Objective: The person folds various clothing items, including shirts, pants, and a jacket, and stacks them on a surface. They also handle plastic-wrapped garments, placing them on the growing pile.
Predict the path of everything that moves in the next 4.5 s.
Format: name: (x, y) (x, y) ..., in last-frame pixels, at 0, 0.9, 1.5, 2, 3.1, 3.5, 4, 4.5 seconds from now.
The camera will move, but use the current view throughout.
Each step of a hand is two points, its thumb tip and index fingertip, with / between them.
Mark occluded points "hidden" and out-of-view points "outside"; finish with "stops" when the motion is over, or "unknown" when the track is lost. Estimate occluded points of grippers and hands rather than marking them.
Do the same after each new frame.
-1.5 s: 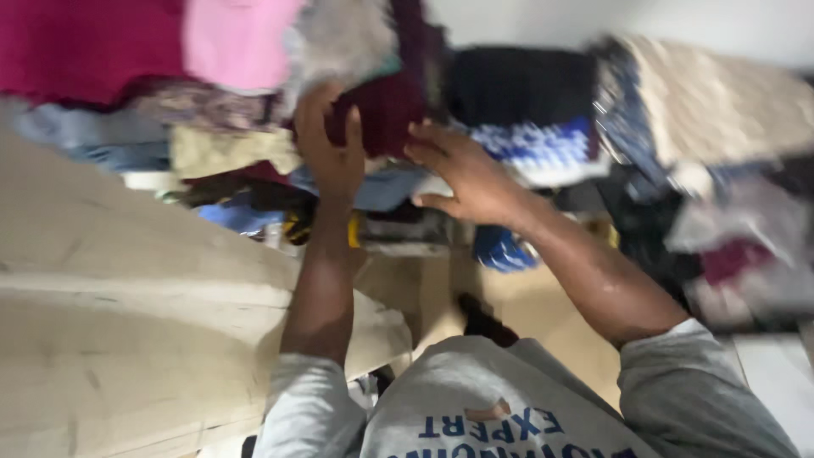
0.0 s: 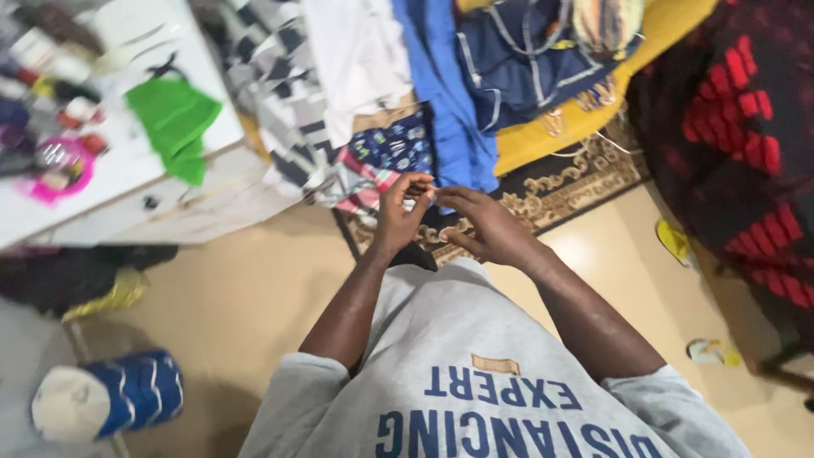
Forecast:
multicolour striped garment: (607, 20) (607, 20) (607, 20) (580, 8) outside outside outside outside
left hand: (432, 193)/(430, 180) (567, 59)/(569, 50) (590, 46)/(586, 41) (599, 44)/(595, 38) outside (577, 54)/(570, 16) outside outside
right hand: (448, 237)/(437, 201) (610, 59)/(617, 53) (622, 11)/(628, 1) (614, 36)/(621, 28) outside outside outside outside

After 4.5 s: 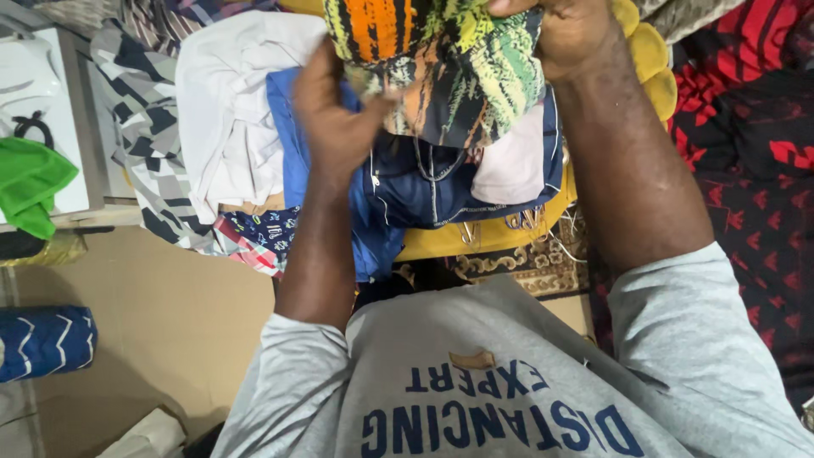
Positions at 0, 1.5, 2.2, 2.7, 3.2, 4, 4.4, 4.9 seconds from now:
multicolour striped garment: (439, 61) outside outside outside outside outside outside hidden
left hand: (403, 88)/(363, 33) outside outside unknown
right hand: (514, 28)/(503, 23) outside outside outside unknown

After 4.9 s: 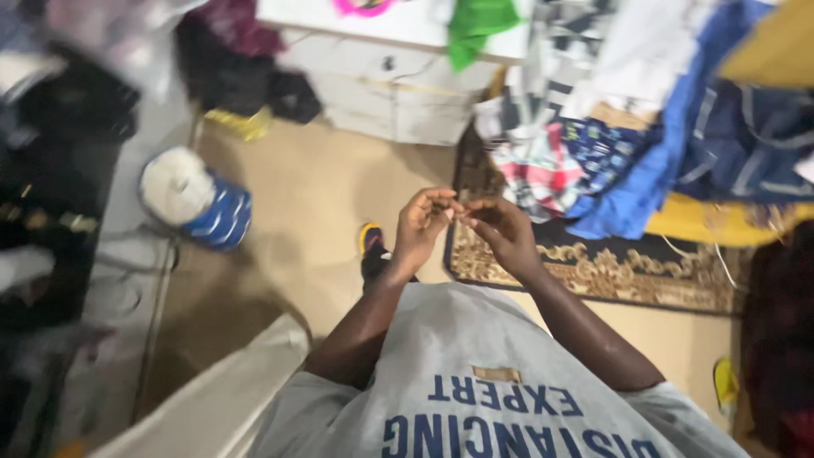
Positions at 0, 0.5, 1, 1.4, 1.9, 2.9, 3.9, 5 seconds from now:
pale pink folded garment: (805, 168) (805, 168) (805, 168) (805, 168) (798, 157) (658, 199) (299, 222) outside
left hand: (452, 210)/(452, 193) (666, 220)/(677, 209) outside outside outside (691, 214)/(674, 194) (270, 315)/(255, 302) unknown
right hand: (473, 222)/(471, 206) (689, 237)/(698, 224) outside outside outside (736, 190)/(698, 172) (296, 148)/(268, 150) unknown

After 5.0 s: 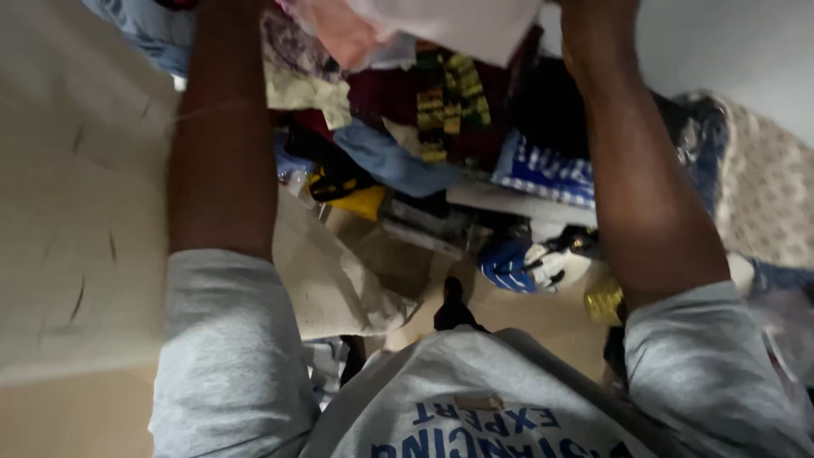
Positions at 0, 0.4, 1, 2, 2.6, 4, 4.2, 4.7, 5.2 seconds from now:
pale pink folded garment: (438, 117) outside outside hidden hidden hidden hidden hidden hidden

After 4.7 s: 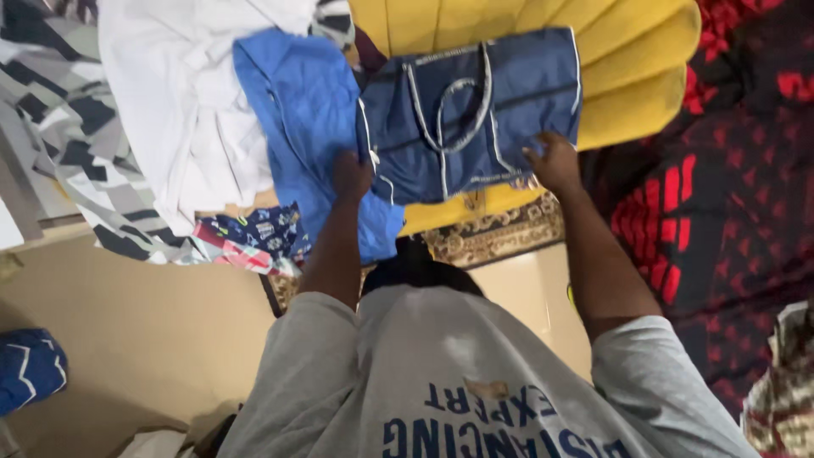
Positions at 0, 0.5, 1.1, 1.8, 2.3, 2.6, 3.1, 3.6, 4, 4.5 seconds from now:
navy duffel bag: (468, 117) (477, 120) (496, 122) (411, 181) (148, 360) outside outside outside outside outside
left hand: (370, 152)/(360, 153) (377, 143)/(357, 148) (394, 150)/(388, 164) (198, 400)/(212, 388) outside outside outside outside outside outside
right hand: (525, 147)/(542, 129) (558, 90)/(570, 93) (604, 80)/(616, 95) (608, 114)/(601, 136) (8, 376)/(17, 354) outside outside outside unknown

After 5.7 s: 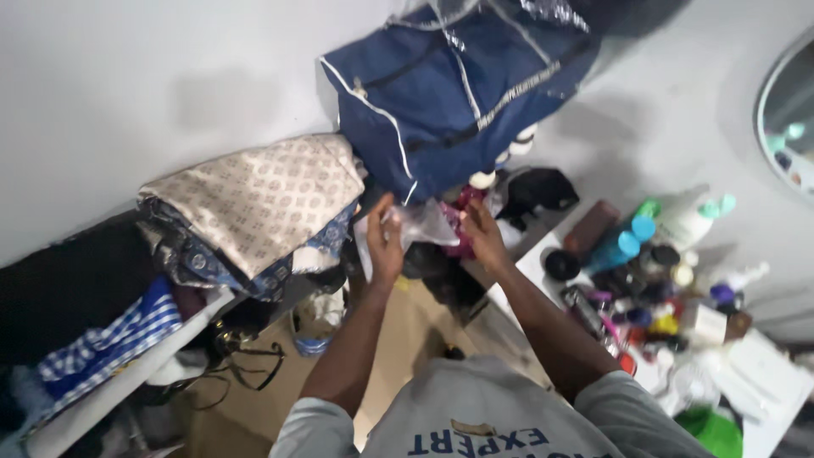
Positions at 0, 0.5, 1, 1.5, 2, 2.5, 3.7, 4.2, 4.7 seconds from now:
left hand: (397, 217)/(388, 198) (413, 375)/(416, 357) outside outside outside outside outside outside outside
right hand: (464, 214)/(469, 202) (428, 375)/(425, 363) outside outside outside outside outside outside outside

